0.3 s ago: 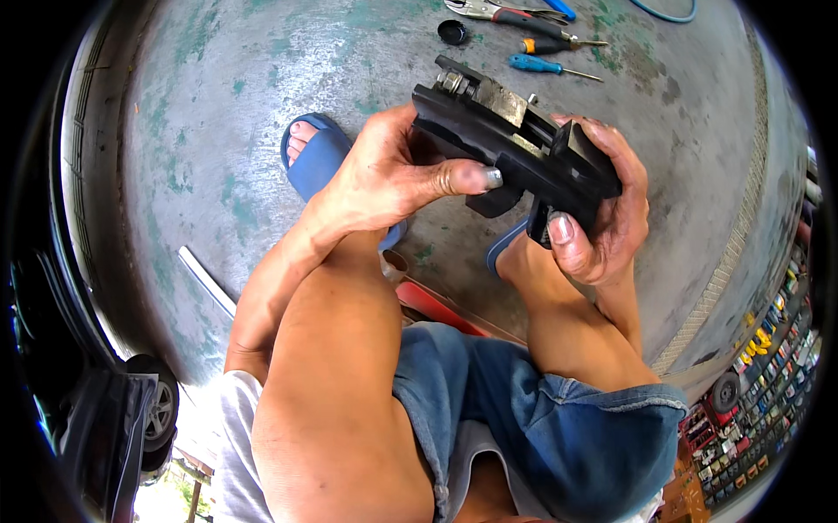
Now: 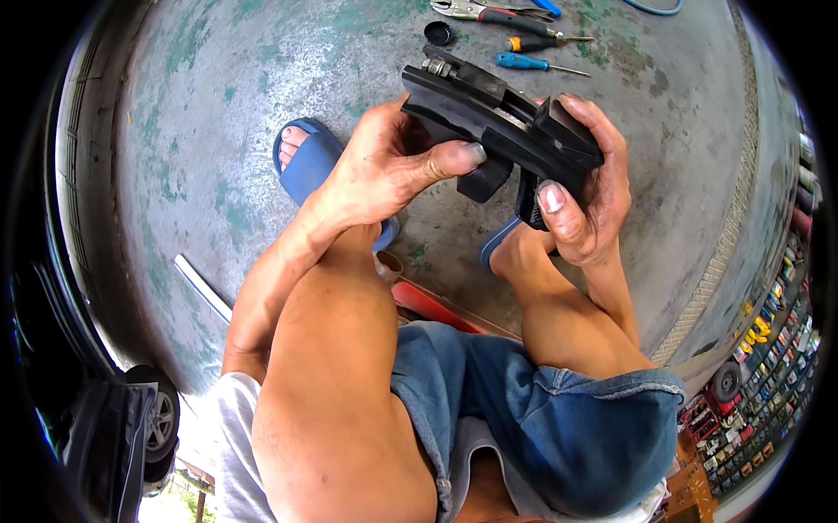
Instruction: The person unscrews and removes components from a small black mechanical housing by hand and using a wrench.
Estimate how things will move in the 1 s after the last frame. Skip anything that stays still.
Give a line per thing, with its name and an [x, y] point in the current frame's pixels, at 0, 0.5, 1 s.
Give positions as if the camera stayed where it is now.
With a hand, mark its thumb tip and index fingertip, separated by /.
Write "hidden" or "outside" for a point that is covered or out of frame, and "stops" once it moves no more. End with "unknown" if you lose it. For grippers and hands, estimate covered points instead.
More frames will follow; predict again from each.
left hand: [476, 160]/[477, 125] [478, 141]/[474, 124] [471, 138]/[480, 85]
right hand: [546, 191]/[572, 99] [551, 189]/[586, 95] [577, 178]/[584, 102]

